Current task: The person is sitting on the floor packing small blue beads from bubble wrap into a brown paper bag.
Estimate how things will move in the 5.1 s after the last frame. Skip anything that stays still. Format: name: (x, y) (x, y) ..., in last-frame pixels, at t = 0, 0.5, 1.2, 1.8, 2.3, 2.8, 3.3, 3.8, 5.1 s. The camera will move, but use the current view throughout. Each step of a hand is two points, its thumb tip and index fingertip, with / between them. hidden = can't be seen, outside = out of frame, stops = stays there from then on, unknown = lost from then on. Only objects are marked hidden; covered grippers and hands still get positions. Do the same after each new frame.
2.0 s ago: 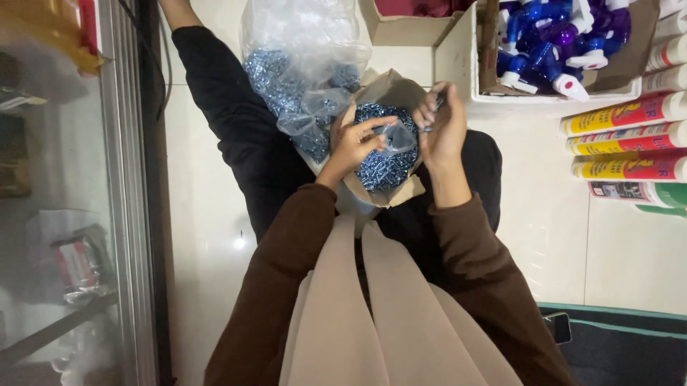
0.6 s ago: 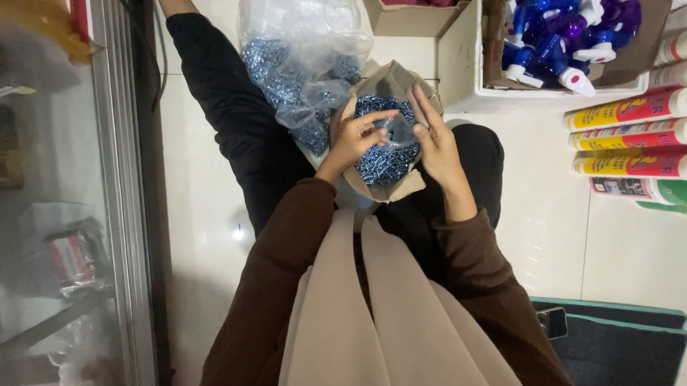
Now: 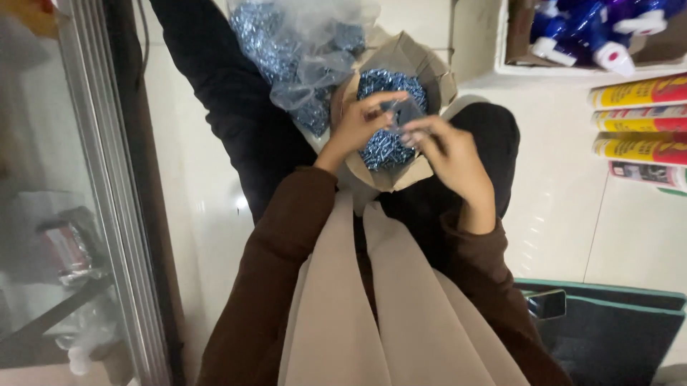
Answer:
handful of small blue metallic pieces: hidden hidden hidden (405, 154) (422, 145) (442, 134) hidden hidden (410, 105)
right hand: (411, 137)/(400, 126) (376, 155)/(363, 150) (369, 163)/(362, 153) (407, 140)/(394, 138) (429, 116)/(418, 112) (451, 108)/(431, 106) (432, 99)/(410, 96) (422, 99)/(399, 96) (437, 95)/(414, 94)

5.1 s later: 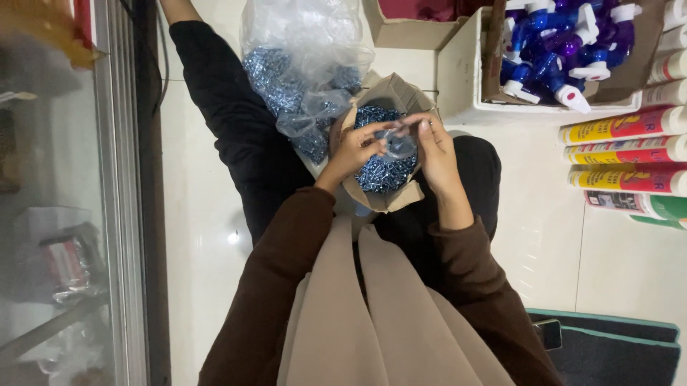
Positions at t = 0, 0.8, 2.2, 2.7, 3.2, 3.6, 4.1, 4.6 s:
handful of small blue metallic pieces: hidden hidden (373, 176) (403, 176) (412, 162) (419, 150) (422, 139) (423, 142)
right hand: (425, 121)/(405, 121) (426, 146)/(416, 133) (362, 184)/(362, 171) (412, 163)/(398, 165) (411, 140)/(408, 135) (424, 150)/(419, 134) (409, 133)/(411, 121) (420, 136)/(419, 125)

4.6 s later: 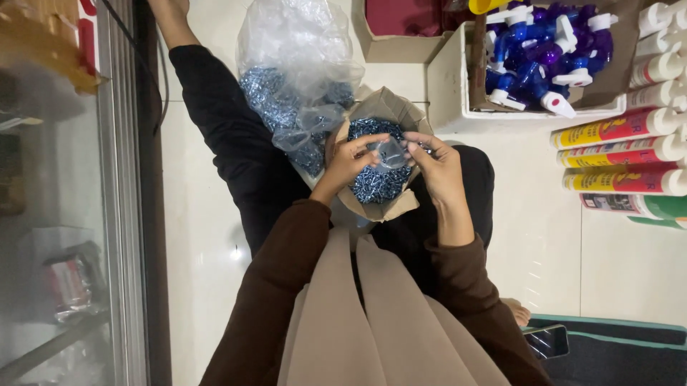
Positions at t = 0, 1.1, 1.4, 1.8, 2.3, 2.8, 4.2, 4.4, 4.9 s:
handful of small blue metallic pieces: (414, 150) (412, 151) (404, 141) (406, 141) hidden hidden hidden hidden hidden
left hand: (379, 151)/(387, 132) (378, 151)/(386, 131) (379, 151)/(384, 133) (378, 152)/(384, 134) (377, 151)/(383, 133) (378, 151)/(382, 133) (373, 155)/(387, 154) (377, 158)/(393, 150) (373, 145)/(390, 131)
right hand: (411, 144)/(409, 134) (419, 144)/(413, 135) (408, 140)/(398, 134) (411, 139)/(400, 133) (405, 142)/(396, 126) (413, 147)/(401, 120) (362, 190)/(361, 189) (362, 199)/(366, 195) (357, 201)/(357, 188)

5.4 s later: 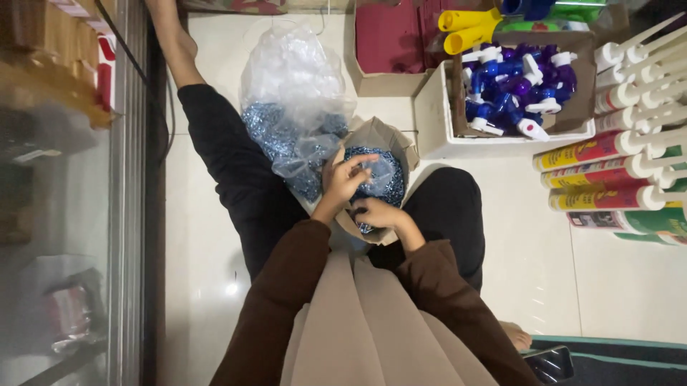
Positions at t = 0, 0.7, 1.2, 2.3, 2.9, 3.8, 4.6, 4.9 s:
handful of small blue metallic pieces: (361, 212) (387, 199) (378, 204) hidden hidden hidden (409, 172) hidden
right hand: (353, 217)/(349, 212) (387, 181)/(381, 187) (373, 190)/(371, 193) (386, 166)/(382, 155) (390, 170)/(382, 163) (393, 167)/(387, 165) (398, 167)/(400, 164) (403, 158)/(396, 168)

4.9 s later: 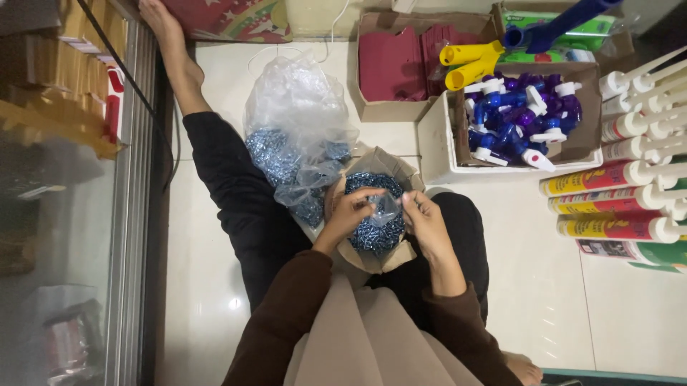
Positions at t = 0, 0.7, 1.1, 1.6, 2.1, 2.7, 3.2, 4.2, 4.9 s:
right hand: (406, 194)/(398, 204) (413, 197)/(401, 191) (380, 206)/(380, 191) (406, 195)/(402, 187) (410, 195)/(400, 187) (391, 195)/(379, 175) (408, 183)/(398, 163) (387, 194)/(380, 169) (361, 243)/(349, 233)

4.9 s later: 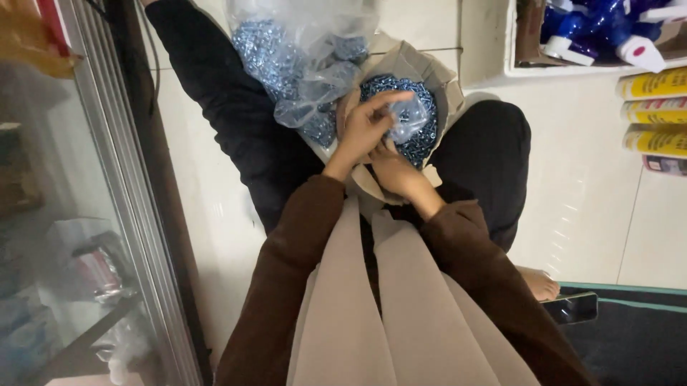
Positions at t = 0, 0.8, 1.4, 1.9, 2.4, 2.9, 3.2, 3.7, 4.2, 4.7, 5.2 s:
small clear plastic bag: (408, 118) (409, 121) (409, 127) (405, 131) stops
handful of small blue metallic pieces: hidden hidden (413, 156) (427, 145) (427, 134) (428, 125) (432, 128) (434, 129) (435, 131) stops
left hand: (395, 117)/(412, 94) (396, 118)/(413, 99) (396, 129)/(414, 106) (396, 132)/(411, 111) (394, 128)/(410, 108) (393, 135)/(410, 113) stops
right hand: (380, 164)/(367, 152) (373, 165)/(371, 154) (422, 145)/(408, 140) (429, 129)/(417, 109) (428, 124)/(427, 96) (433, 122)/(430, 95) (441, 118)/(427, 105) (428, 134)/(419, 109) (423, 130)/(426, 120) (440, 124)/(429, 113) (431, 125)/(433, 115)

